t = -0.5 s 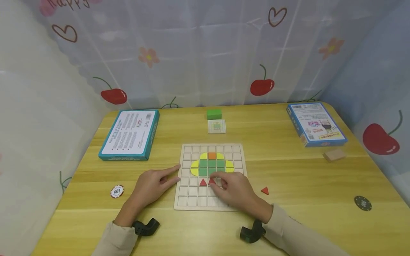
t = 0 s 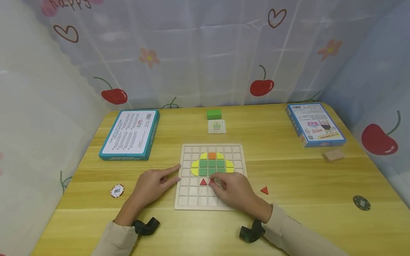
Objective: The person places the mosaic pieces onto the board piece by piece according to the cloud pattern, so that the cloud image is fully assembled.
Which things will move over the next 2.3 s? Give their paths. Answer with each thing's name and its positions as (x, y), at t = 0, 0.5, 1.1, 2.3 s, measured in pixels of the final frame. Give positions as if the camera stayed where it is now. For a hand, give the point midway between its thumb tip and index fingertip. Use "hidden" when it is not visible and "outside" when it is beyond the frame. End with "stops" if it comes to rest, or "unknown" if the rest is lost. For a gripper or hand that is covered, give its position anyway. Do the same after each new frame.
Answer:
red triangle mosaic piece: (265, 191) (265, 191) (265, 191) (252, 185)
right hand: (211, 182) (221, 179) (268, 190) (252, 186)

